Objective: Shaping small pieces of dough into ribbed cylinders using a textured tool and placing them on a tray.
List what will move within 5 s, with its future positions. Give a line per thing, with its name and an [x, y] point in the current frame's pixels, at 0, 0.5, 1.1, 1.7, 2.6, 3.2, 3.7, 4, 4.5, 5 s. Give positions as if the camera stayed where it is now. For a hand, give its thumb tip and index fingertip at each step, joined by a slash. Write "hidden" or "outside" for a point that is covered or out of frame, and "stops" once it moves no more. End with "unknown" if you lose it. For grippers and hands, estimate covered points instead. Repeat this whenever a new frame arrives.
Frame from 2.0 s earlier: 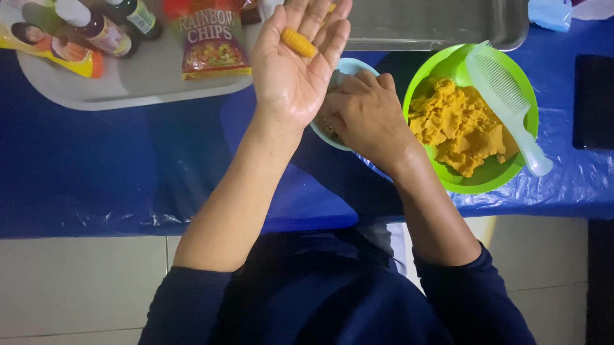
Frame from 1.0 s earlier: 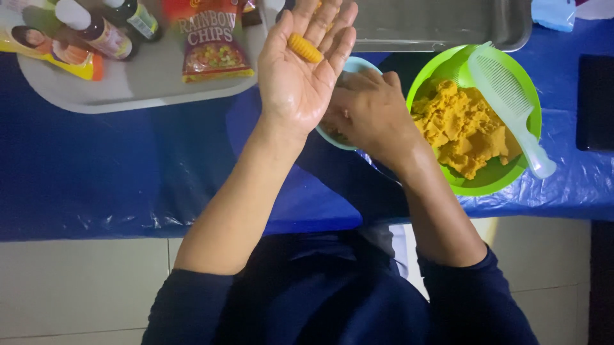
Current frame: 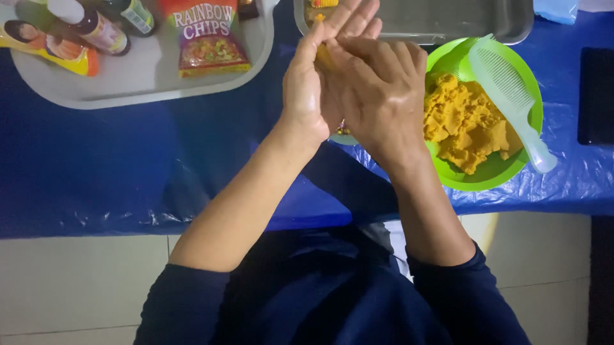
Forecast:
ribbed orange dough piece: [325, 58] [314, 51] [309, 45] [328, 59] [330, 62] [362, 73] outside outside outside outside
left hand: [321, 20]/outside [312, 11]/outside [284, 8]/outside [322, 24]/outside [322, 29]/outside [330, 24]/outside [270, 48]/[286, 76] [239, 31]/[268, 70] [234, 25]/[268, 66] [242, 30]/[272, 69]
right hand: [340, 65]/[328, 43] [363, 72]/[364, 76] [342, 82]/[345, 74] [351, 77]/[350, 77] [328, 68]/[335, 57] [365, 79]/[373, 66] outside outside outside outside

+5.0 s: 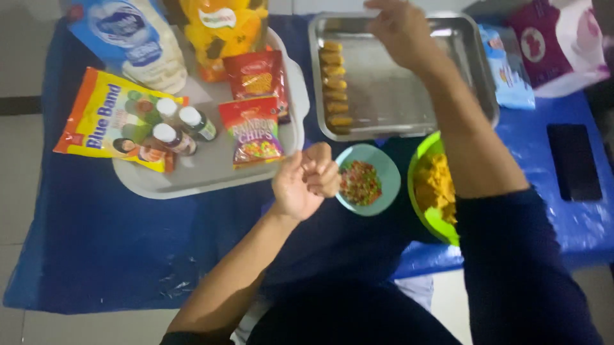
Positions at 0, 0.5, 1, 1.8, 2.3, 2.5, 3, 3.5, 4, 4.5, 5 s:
left hand: [300, 154]/[317, 173] [308, 159]/[325, 178] [312, 160]/[326, 180] [307, 155]/[323, 174] [306, 155]/[325, 173] [305, 156]/[325, 174] [306, 157]/[327, 174] [302, 156]/[326, 172] [420, 193]/[426, 187] [503, 177]/[490, 162] [489, 186]/[495, 162]
right hand: [372, 28]/[370, 18] [463, 191]/[468, 188] [433, 181]/[435, 166] [434, 167]/[440, 172] [440, 175]/[445, 176] [449, 178]/[454, 179] [475, 170]/[470, 160] [471, 173]/[457, 175] [474, 178]/[471, 159] [481, 175]/[487, 150] [472, 182]/[482, 170]

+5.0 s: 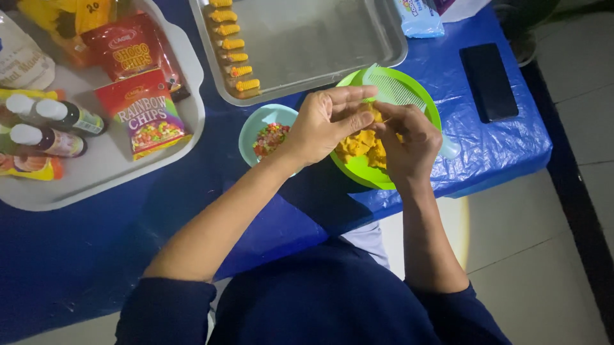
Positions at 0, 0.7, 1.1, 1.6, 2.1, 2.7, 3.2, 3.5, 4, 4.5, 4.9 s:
ribbed orange dough piece: [372, 113] [377, 126] [376, 121] [358, 102] hidden hidden [337, 115] hidden hidden hidden hidden
left hand: [376, 118]/[381, 92] [370, 117]/[379, 105] [375, 119]/[386, 109] [350, 85]/[367, 80] [367, 94]/[377, 96] [376, 108]/[382, 108] [342, 84]/[361, 69] [340, 125]/[374, 83] [297, 80]/[365, 65] [306, 100]/[362, 64] [304, 73]/[359, 55]
right hand: [371, 118]/[377, 104] [372, 120]/[373, 112] [387, 115]/[387, 110] [386, 112]/[383, 102] [361, 105]/[365, 96] [359, 108]/[358, 95] [340, 130]/[344, 101] [349, 144]/[333, 52] [321, 173]/[315, 57] [299, 237]/[266, 138] [307, 229]/[276, 121]

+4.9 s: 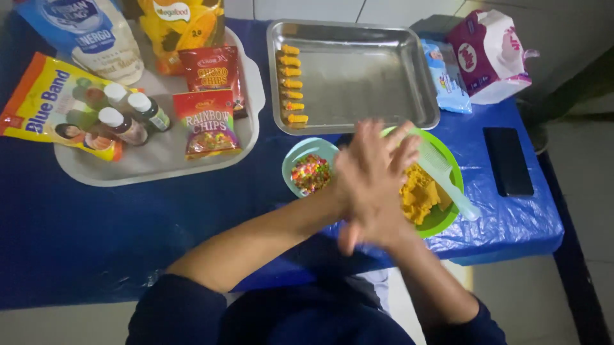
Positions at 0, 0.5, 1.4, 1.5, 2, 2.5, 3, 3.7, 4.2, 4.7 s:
ribbed orange dough piece: hidden [367, 159] hidden hidden hidden [362, 140] [367, 140] [375, 140] hidden hidden
left hand: [363, 120]/[409, 115] [355, 110]/[396, 106] [389, 111]/[411, 87] [384, 114]/[407, 97] [357, 107]/[402, 106] [368, 107]/[387, 91] [371, 114]/[398, 102] [375, 121]/[396, 97] [360, 107]/[384, 85] [380, 128]/[394, 112]
right hand: [345, 253]/[339, 152] [406, 150]/[386, 58] [461, 145]/[437, 44] [458, 137]/[428, 40] [364, 127]/[384, 42] [486, 157]/[465, 59] [382, 143]/[386, 58] [415, 128]/[419, 115] [383, 136]/[384, 133] [437, 149]/[434, 147]

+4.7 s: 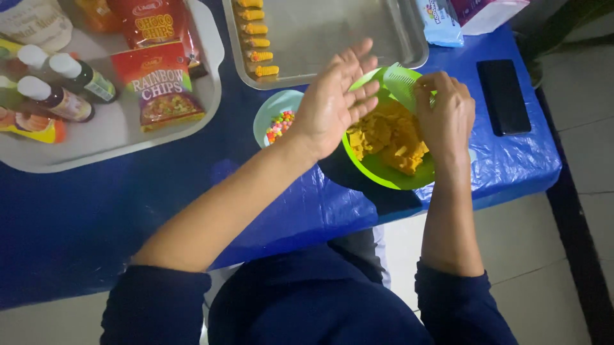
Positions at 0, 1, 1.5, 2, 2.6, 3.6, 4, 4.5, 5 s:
ribbed orange dough piece: hidden hidden hidden hidden hidden [318, 99] [327, 97] [358, 109] [453, 88]
pale blue plastic comb: [408, 91] [398, 93] [349, 117] [312, 114] [308, 117] [323, 121] [329, 123] [338, 123] [425, 92]
left hand: [356, 67]/[371, 46] [400, 66]/[407, 65] [312, 93]/[333, 71] [275, 101]/[301, 86] [283, 108]/[305, 78] [279, 102]/[299, 82] [288, 101]/[302, 77] [286, 101]/[301, 78] [279, 101]/[300, 74]
right hand: [424, 88]/[421, 86] [421, 76]/[419, 68] [340, 111]/[338, 109] [278, 98]/[277, 55] [291, 90]/[306, 23] [328, 104]/[328, 87] [329, 109]/[331, 90] [369, 113]/[361, 101] [461, 92]/[460, 88]

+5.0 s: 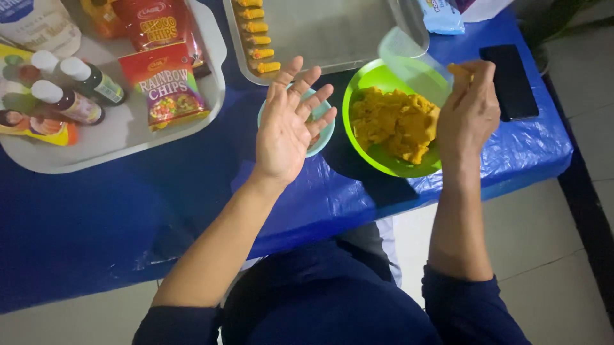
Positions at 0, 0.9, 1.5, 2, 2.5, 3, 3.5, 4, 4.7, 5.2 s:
ribbed orange dough piece: [455, 70] [292, 118] [281, 113] [281, 110] [231, 94] [232, 95] [253, 102] [274, 110] [277, 112] [258, 106]
pale blue plastic comb: [427, 77] [429, 90] stops
left hand: [279, 88]/[300, 61] [287, 86]/[311, 60] [277, 81]/[303, 52] [267, 78]/[290, 49] [201, 64]/[226, 40] [200, 62]/[230, 37] [232, 67]/[259, 39] [261, 73]/[299, 58] [263, 73]/[304, 61] [257, 80]/[274, 46]
right hand: [463, 73]/[462, 69] [300, 120]/[292, 104] [299, 152]/[290, 110] [301, 159]/[295, 108] [333, 105]/[342, 104] [298, 137]/[308, 125] [302, 104]/[305, 103] [276, 98]/[274, 95] [292, 100]/[268, 97] [310, 114]/[315, 115]

